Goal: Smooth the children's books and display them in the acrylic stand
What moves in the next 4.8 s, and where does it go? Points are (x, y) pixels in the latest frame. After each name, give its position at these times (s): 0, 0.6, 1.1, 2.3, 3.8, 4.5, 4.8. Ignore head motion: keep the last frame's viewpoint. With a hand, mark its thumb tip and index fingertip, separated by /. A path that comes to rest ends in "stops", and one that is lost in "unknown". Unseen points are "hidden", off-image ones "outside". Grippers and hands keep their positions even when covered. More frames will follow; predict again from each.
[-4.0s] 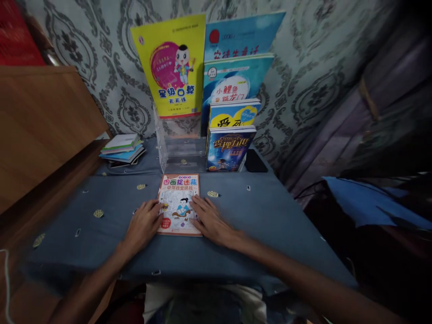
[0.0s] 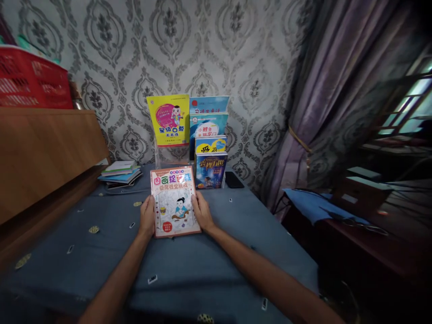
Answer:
pink and white picture puzzle book: (175, 202) (173, 203) (176, 205) (165, 99) (170, 114) (173, 124) (174, 124)
left hand: (156, 195)/(158, 198) (157, 197)/(157, 199) (158, 195)/(159, 196) (147, 101)/(150, 104) (156, 114)/(157, 118) (160, 124)/(156, 121) (160, 124)/(160, 126)
right hand: (193, 196)/(189, 199) (192, 196)/(188, 200) (192, 195)/(188, 199) (182, 103)/(181, 100) (189, 99)/(183, 86) (187, 103)/(184, 102) (185, 101)/(183, 103)

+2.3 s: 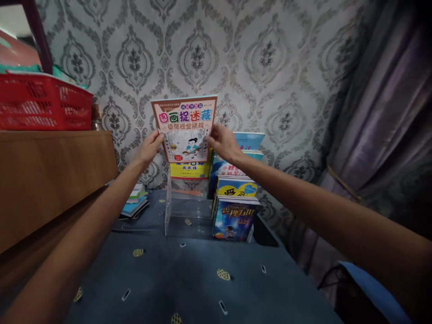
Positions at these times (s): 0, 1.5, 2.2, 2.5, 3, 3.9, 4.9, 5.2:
pink and white picture puzzle book: (186, 131) (190, 147) (191, 156) stops
left hand: (166, 134)/(168, 136) (173, 146)/(174, 149) (175, 155)/(171, 150) (175, 155)/(175, 157) (170, 149)/(170, 150) (172, 156)/(169, 158) (192, 185)/(193, 182) (219, 204)/(217, 191)
right hand: (206, 138)/(204, 134) (214, 134)/(209, 119) (211, 137)/(207, 135) (209, 135)/(206, 136) (208, 135)/(207, 136) (209, 135)/(206, 135) (262, 177)/(255, 173) (266, 198)/(252, 193)

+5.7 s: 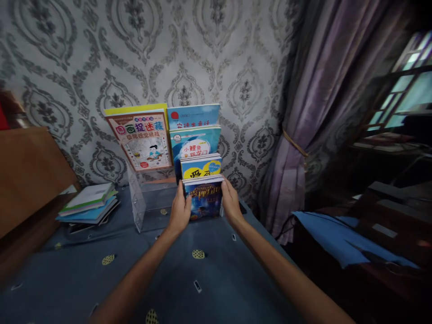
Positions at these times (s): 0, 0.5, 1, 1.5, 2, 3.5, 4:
left hand: (190, 194)/(182, 178) (192, 200)/(182, 183) (194, 202)/(184, 184) (193, 202)/(183, 183) (193, 204)/(183, 184) (192, 197)/(184, 179) (194, 198)/(185, 179)

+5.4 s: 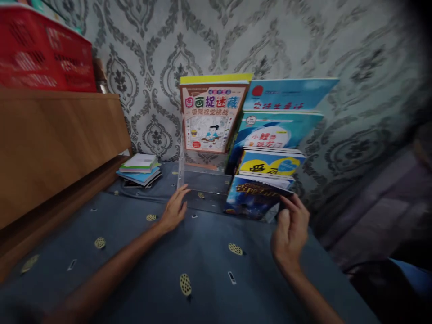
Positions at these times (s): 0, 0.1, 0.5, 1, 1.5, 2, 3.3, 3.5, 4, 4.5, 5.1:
left hand: (184, 202)/(191, 191) (175, 199)/(182, 190) (214, 202)/(218, 184) (241, 205)/(234, 180) (243, 207)/(236, 182) (245, 179)/(237, 158) (250, 180)/(246, 153) (242, 178)/(236, 155) (194, 196)/(199, 187) (160, 183)/(169, 178) (147, 172)/(143, 165)
right hand: (285, 210)/(277, 195) (284, 209)/(278, 194) (293, 198)/(292, 186) (292, 194)/(286, 183) (291, 195)/(285, 184) (308, 167)/(293, 161) (294, 165)/(279, 168) (301, 165)/(289, 163) (245, 218)/(235, 210) (191, 240)/(185, 232) (191, 242)/(183, 235)

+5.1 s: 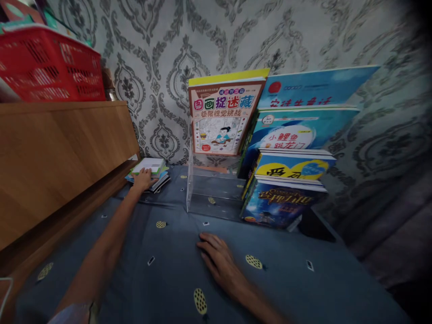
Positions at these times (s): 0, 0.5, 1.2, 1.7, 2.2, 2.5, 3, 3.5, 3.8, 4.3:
white instruction booklet: (149, 165) (149, 166) (149, 192) (168, 238) (192, 260) (196, 263) (199, 262) (202, 262) (197, 258) (200, 261)
left hand: (156, 177)/(152, 170) (145, 177)/(150, 173) (154, 208)/(158, 210) (155, 221)/(156, 213) (171, 243)/(170, 234) (197, 256)/(206, 246) (178, 236)/(182, 226) (179, 238)/(187, 227) (203, 262)/(228, 261) (191, 290)/(225, 300)
right hand: (205, 254)/(196, 246) (205, 254)/(195, 246) (203, 254)/(194, 246) (203, 254)/(194, 247) (211, 249)/(203, 244) (211, 263)/(201, 253) (209, 264)/(200, 250) (233, 260)/(219, 246) (233, 258)/(221, 240) (227, 265)/(220, 241)

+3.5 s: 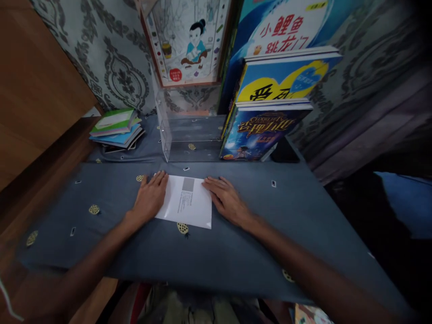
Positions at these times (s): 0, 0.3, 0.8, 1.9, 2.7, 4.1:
white instruction booklet: (184, 200) (178, 198) (180, 199) (182, 204) (175, 200) (174, 198)
left hand: (161, 186)/(169, 175) (186, 200)/(208, 194) (176, 221)/(205, 221) (153, 219)/(157, 204) (187, 238)/(187, 218) (152, 220)/(177, 206)
right hand: (212, 193)/(200, 185) (212, 191)/(201, 179) (207, 197)/(201, 181) (205, 198)/(199, 187) (201, 203)/(197, 193) (201, 204)/(197, 192)

